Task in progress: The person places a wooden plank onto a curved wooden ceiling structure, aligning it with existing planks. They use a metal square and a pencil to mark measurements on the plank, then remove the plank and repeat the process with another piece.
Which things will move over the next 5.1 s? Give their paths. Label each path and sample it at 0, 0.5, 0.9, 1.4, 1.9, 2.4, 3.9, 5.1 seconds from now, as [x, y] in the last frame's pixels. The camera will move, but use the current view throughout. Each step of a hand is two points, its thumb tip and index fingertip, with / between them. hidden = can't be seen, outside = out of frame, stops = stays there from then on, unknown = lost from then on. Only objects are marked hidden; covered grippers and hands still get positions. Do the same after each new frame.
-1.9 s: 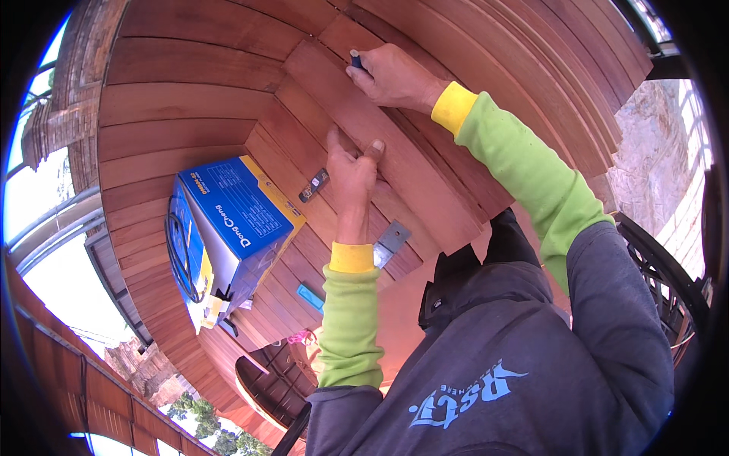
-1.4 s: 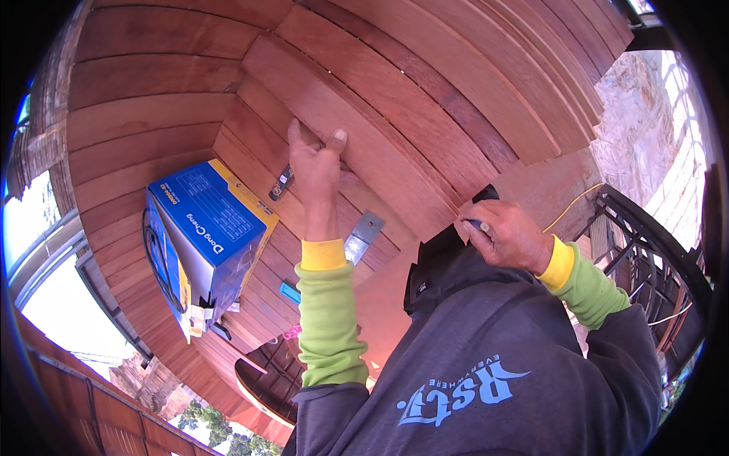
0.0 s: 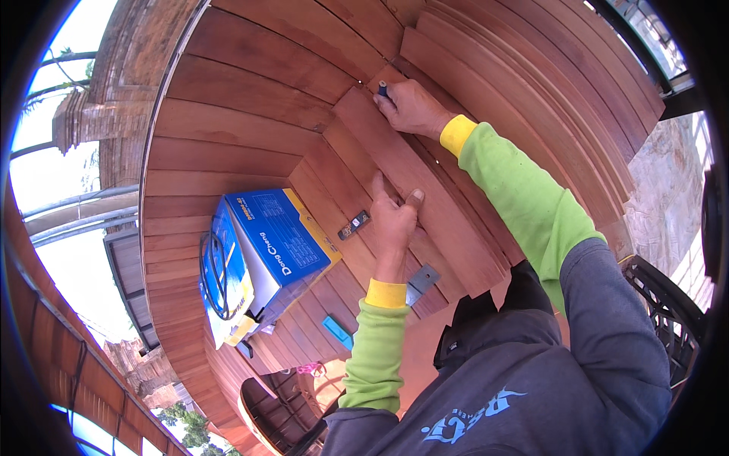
reddish-brown wooden plank: [421, 185] [419, 188] [421, 189] [420, 189] [400, 193] [376, 261] [434, 238] [429, 168]
reddish-brown wooden plank: [441, 174] [441, 174] [441, 174] [441, 174] [413, 203] [385, 272] [500, 311] [394, 322]
blue carpenter's pencil: [384, 91] [353, 66] [389, 100] [564, 312] [541, 278] [513, 268] [472, 223] [427, 186]
left hand: [418, 194]/[383, 174] [417, 193]/[380, 174] [414, 194]/[381, 174] [413, 189]/[374, 172] [411, 191]/[376, 184] [351, 290]/[373, 282] [466, 331]/[473, 326] [390, 350]/[398, 341]
right hand: [376, 102]/[385, 104] [348, 75]/[360, 78] [385, 112]/[398, 117] [557, 311]/[555, 308] [536, 280]/[528, 276] [496, 270]/[492, 273] [480, 219]/[446, 213] [429, 196]/[443, 179]

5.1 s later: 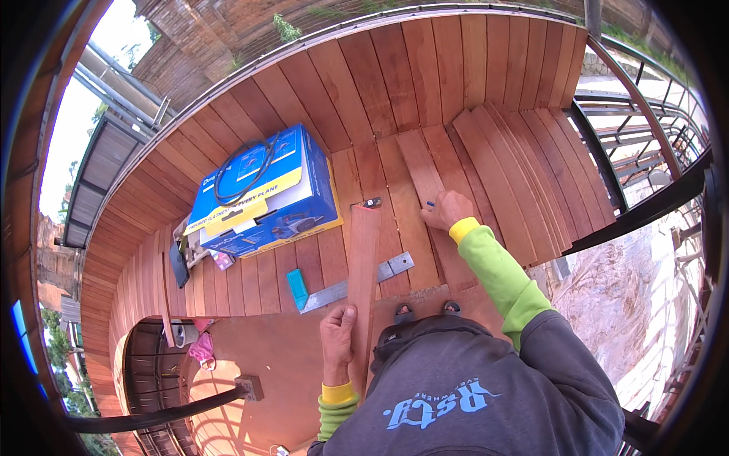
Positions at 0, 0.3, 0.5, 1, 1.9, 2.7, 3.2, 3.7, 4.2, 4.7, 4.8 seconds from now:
reddish-brown wooden plank: [361, 291] [362, 276] [364, 236] [415, 221] [428, 210] [426, 208] [427, 207] [427, 209] [427, 209] [421, 209] [427, 208]
blue carpenter's pencil: [431, 205] [429, 194] [442, 213] [467, 301] [471, 289] [470, 287] [469, 288] [465, 292] stops
left hand: [351, 308]/[358, 308] [354, 287]/[356, 290] [357, 238]/[358, 244] [405, 202]/[395, 205] [421, 190]/[406, 192] [422, 189]/[403, 194] [420, 184]/[402, 190] stops
right hand: [430, 211]/[442, 207] [422, 196]/[440, 197] [429, 211]/[438, 218] [451, 295]/[448, 301] [459, 278]/[456, 283] [459, 277]/[455, 281] [455, 281]/[452, 279] [450, 282]/[451, 291] [448, 283]/[454, 295] unknown

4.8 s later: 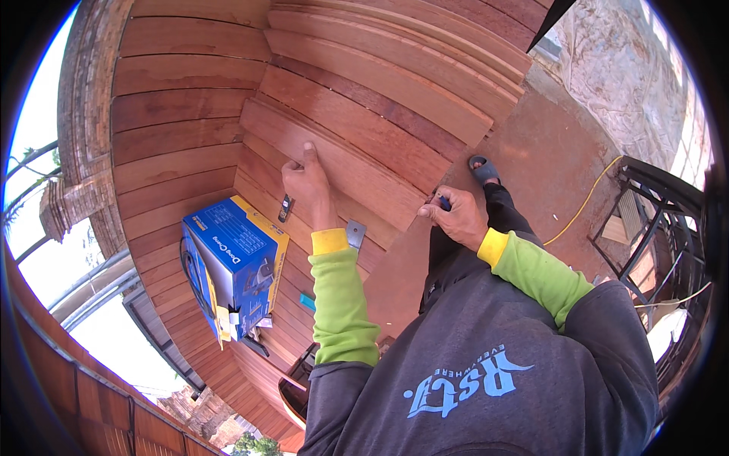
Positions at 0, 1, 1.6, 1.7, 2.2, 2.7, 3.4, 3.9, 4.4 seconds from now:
blue carpenter's pencil: [444, 203] [444, 202] [445, 201] [445, 201] [451, 201] [340, 91] [261, 85] [265, 92] [356, 138]
left hand: [308, 143]/[301, 164] [310, 143]/[303, 165] [314, 142]/[306, 163] [313, 143]/[306, 163] [315, 141]/[308, 161] stops
right hand: [418, 209]/[436, 213] [418, 211]/[434, 211] [423, 209]/[435, 209] [424, 209]/[435, 209] [432, 205]/[442, 207] [326, 69]/[332, 91] [257, 86]/[258, 84] [259, 95]/[271, 93] [349, 143]/[360, 145]

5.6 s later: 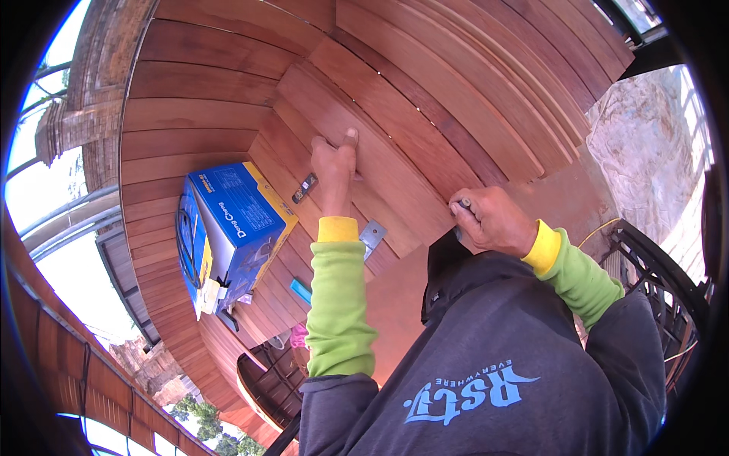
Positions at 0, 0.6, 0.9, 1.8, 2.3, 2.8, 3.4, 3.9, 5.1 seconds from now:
reddish-brown wooden plank: [367, 149] [368, 148] [373, 155] [368, 148] [364, 149] [374, 154] [369, 151] [369, 149] [491, 131]
blue carpenter's pencil: [465, 205] [330, 71] [299, 48] [428, 164] [448, 189] [306, 51] [329, 68] [485, 229] [561, 232]
left hand: [354, 129]/[336, 143] [355, 132]/[336, 142] [357, 134]/[339, 143] [352, 133]/[333, 145] [355, 130]/[339, 144] [359, 133]/[339, 143] [355, 132]/[336, 144] [351, 130]/[333, 142] [457, 171]/[394, 172]
right hand: [454, 211]/[458, 212] [324, 76]/[336, 81] [291, 54]/[304, 58] [417, 167]/[424, 169] [438, 193]/[443, 193] [297, 58]/[309, 62] [321, 76]/[336, 82] [480, 231]/[482, 235] [542, 229]/[548, 229]

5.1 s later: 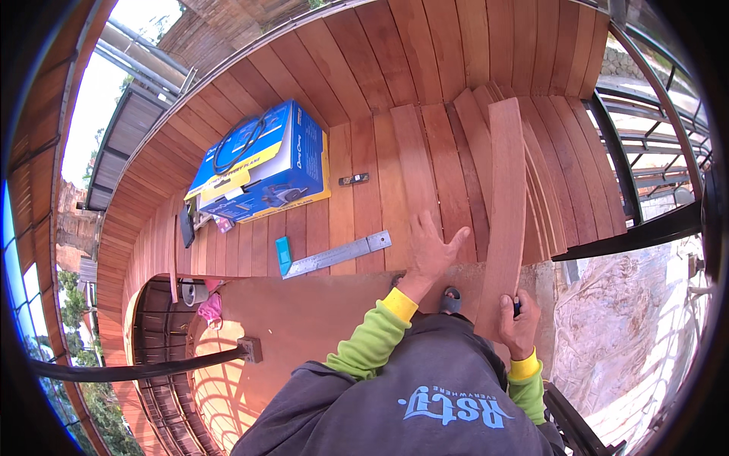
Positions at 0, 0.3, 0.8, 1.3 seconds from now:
reddish-brown wooden plank: [417, 182] [419, 182] [403, 192] [331, 248]
reddish-brown wooden plank: [505, 217] [500, 212] [470, 226] [461, 202]
blue carpenter's pencil: [516, 307] [519, 294] [499, 274] hidden
left hand: [467, 234]/[425, 210] [445, 250]/[409, 225] [411, 263]/[394, 249] [355, 341]/[325, 334]
right hand: [504, 297]/[507, 302] [507, 286]/[507, 291] [484, 268]/[486, 277] [477, 249]/[487, 267]

